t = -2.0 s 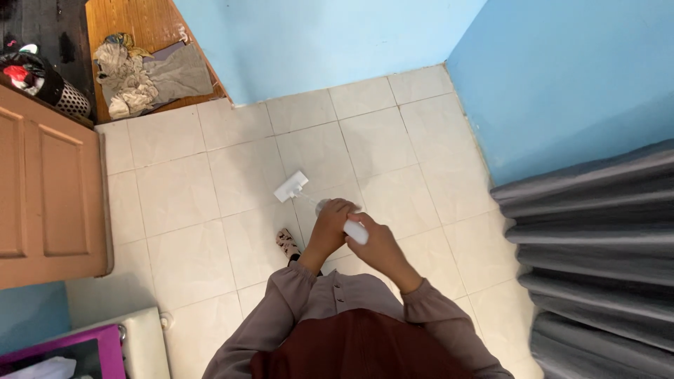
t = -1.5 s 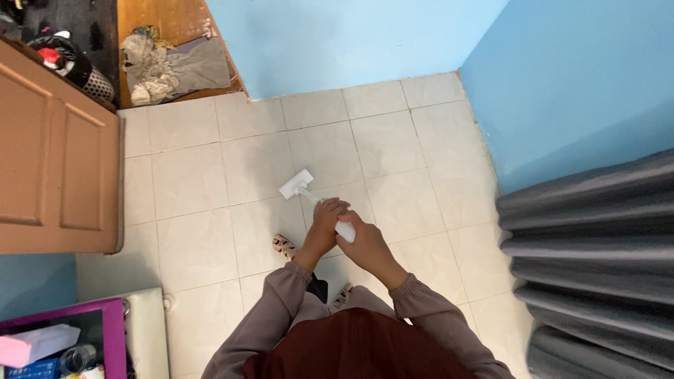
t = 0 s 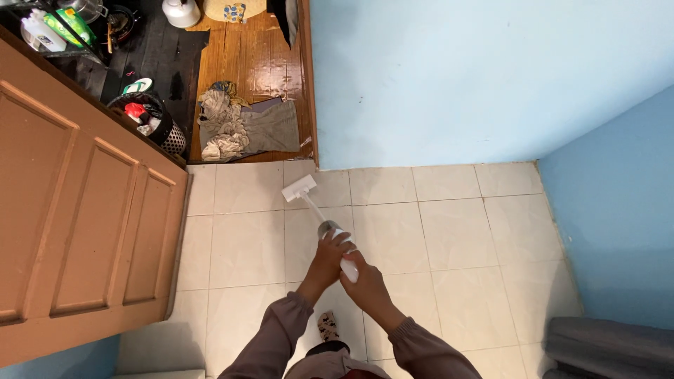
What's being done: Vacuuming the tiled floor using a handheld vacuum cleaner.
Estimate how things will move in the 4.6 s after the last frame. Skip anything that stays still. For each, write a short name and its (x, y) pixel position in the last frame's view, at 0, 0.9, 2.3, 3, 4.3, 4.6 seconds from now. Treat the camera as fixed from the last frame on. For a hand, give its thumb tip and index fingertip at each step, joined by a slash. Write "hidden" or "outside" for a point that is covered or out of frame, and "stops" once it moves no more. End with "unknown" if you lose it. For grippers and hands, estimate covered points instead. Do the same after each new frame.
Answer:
white stick vacuum cleaner: (327, 227) (310, 222) (338, 326) (303, 325) (220, 237) (218, 236)
left hand: (347, 263)/(352, 249) (324, 254)/(331, 242) (350, 358)/(360, 339) (325, 353)/(333, 337) (239, 271)/(246, 256) (238, 272)/(244, 256)
right hand: (340, 272)/(345, 255) (317, 268)/(321, 251) outside/(351, 356) outside/(323, 358) (222, 287)/(228, 268) (220, 286)/(224, 266)

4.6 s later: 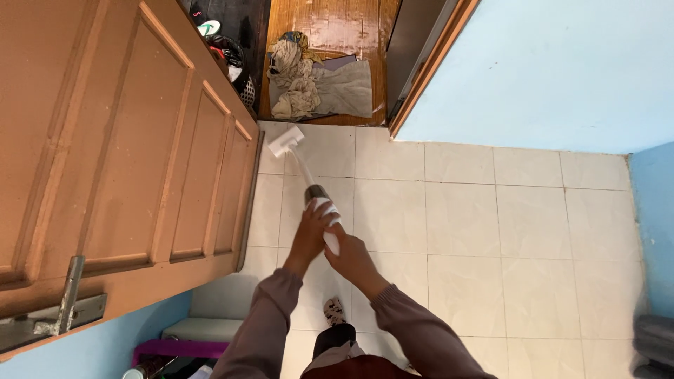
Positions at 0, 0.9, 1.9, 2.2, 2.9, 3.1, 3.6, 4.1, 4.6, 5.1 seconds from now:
white stick vacuum cleaner: (316, 195) (371, 228) (439, 256) (436, 248) (407, 170) (417, 174) (450, 239) (444, 229) (418, 181) (440, 221)
left hand: (330, 232)/(337, 217) (390, 261)/(398, 242) (439, 282)/(454, 270) (439, 277)/(451, 262) (411, 205)/(422, 191) (422, 209)/(433, 197) (458, 274)/(472, 256) (446, 268)/(461, 249) (419, 217)/(432, 204) (446, 250)/(457, 235)
right hand: (325, 246)/(328, 227) (392, 279)/(395, 256) (449, 308)/(453, 288) (446, 300)/(448, 278) (416, 215)/(421, 198) (428, 222)/(432, 204) (469, 294)/(475, 271) (455, 283)/(460, 262) (424, 229)/(430, 213) (461, 266)/(465, 243)

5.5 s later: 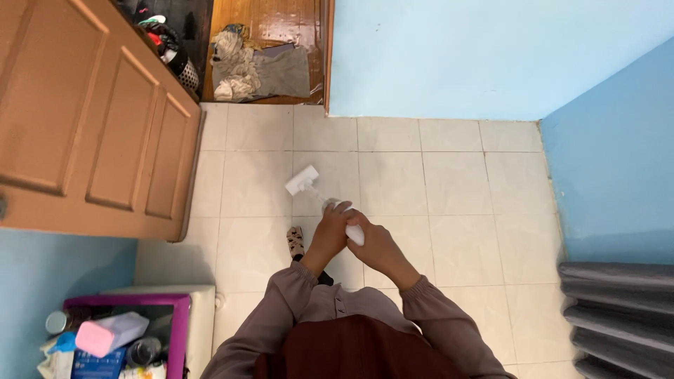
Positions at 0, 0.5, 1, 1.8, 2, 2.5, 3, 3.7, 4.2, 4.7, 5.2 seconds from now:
white stick vacuum cleaner: (331, 204) (322, 227) (281, 194) (229, 141) (235, 152) (286, 198) (287, 218) (245, 218) (250, 233) (281, 267) (283, 290)
left hand: (350, 232)/(356, 214) (340, 252)/(344, 233) (299, 226)/(307, 208) (252, 170)/(256, 157) (260, 182)/(264, 166) (310, 214)/(312, 195) (315, 228)/(313, 209) (282, 231)/(278, 210) (285, 244)/(280, 223) (316, 269)/(306, 249) (318, 284)/(307, 267)
right hand: (348, 240)/(350, 218) (340, 264)/(338, 242) (298, 234)/(298, 215) (245, 174)/(245, 160) (257, 184)/(256, 170) (319, 216)/(308, 198) (324, 235)/(313, 220) (283, 233)/(272, 218) (291, 251)/(278, 238) (328, 278)/(312, 266) (332, 298)/(312, 286)

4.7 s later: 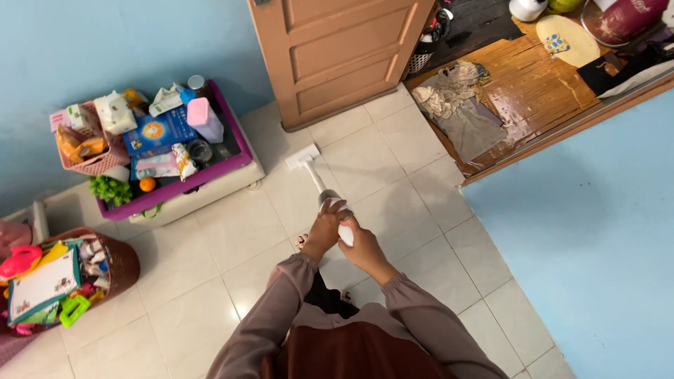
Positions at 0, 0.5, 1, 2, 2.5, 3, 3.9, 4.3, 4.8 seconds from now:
white stick vacuum cleaner: (329, 198) (312, 208) (298, 190) (285, 159) (298, 191) (297, 197) (267, 136) (284, 159) (299, 198)
left hand: (338, 229)/(351, 213) (326, 237)/(337, 221) (312, 223)/(324, 206) (299, 194)/(311, 178) (313, 227)/(325, 208) (310, 222)/(310, 209) (277, 164)/(275, 155) (294, 185)/(293, 174) (309, 227)/(310, 208)
right hand: (339, 240)/(343, 222) (326, 251)/(328, 229) (311, 229)/(314, 210) (294, 196)/(299, 179) (308, 233)/(314, 213) (306, 235)/(312, 217) (272, 172)/(279, 155) (293, 193)/(299, 178) (308, 233)/(313, 215)

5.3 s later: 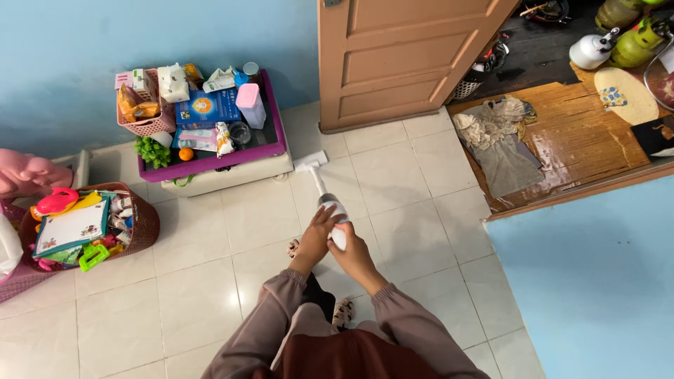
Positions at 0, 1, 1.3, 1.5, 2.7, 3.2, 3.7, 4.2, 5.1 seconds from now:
white stick vacuum cleaner: (329, 203) (306, 144) (298, 106) (296, 90) (292, 64) (302, 97) (302, 104) (313, 98) (325, 119)
brown paneled wooden door: (402, 55) (402, 55) (402, 55) (402, 55) outside (432, 9) (422, 6) (444, 3) outside
left hand: (330, 236)/(342, 215) (315, 178)/(325, 163) (298, 135)/(297, 118) (298, 111)/(292, 88) (300, 79)/(291, 60) (313, 115)/(315, 103) (306, 118)/(310, 107) (319, 115)/(318, 103) (334, 134)/(335, 123)
right hand: (328, 241)/(337, 225) (305, 179)/(319, 166) (298, 127)/(315, 119) (303, 103)/(312, 103) (351, 23)/(359, 10) (396, 66)/(402, 55) (378, 76)/(378, 61) (351, 111)/(353, 104) (413, 140)/(409, 136)

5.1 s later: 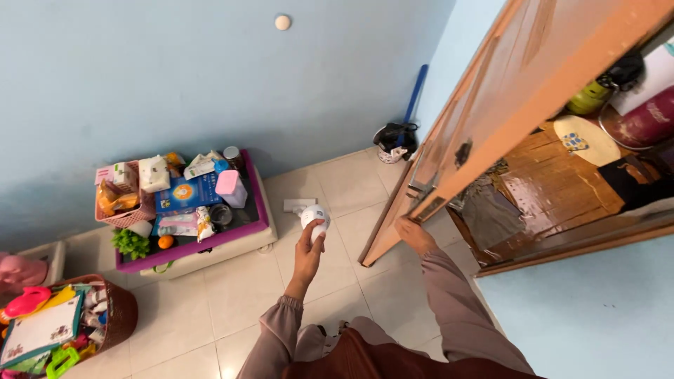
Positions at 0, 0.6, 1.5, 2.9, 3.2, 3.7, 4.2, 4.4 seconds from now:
white stick vacuum cleaner: (314, 218) (307, 219) (304, 226) (340, 206) (349, 186) (327, 221) (307, 286) (310, 290)
brown paneled wooden door: (505, 105) (462, 145) stops
left hand: (323, 234)/(324, 221) (311, 236)/(300, 214) (289, 275)/(296, 253) (322, 236)/(343, 226) (326, 217)/(345, 201) (293, 266)/(321, 239) (253, 355)/(303, 310) (261, 358)/(306, 312)
right hand: (405, 223)/(399, 218) (325, 224)/(315, 237) (317, 246)/(308, 251) (334, 228)/(343, 224) (337, 204)/(347, 200) (313, 245)/(325, 238) (296, 314)/(311, 308) (301, 312)/(315, 308)

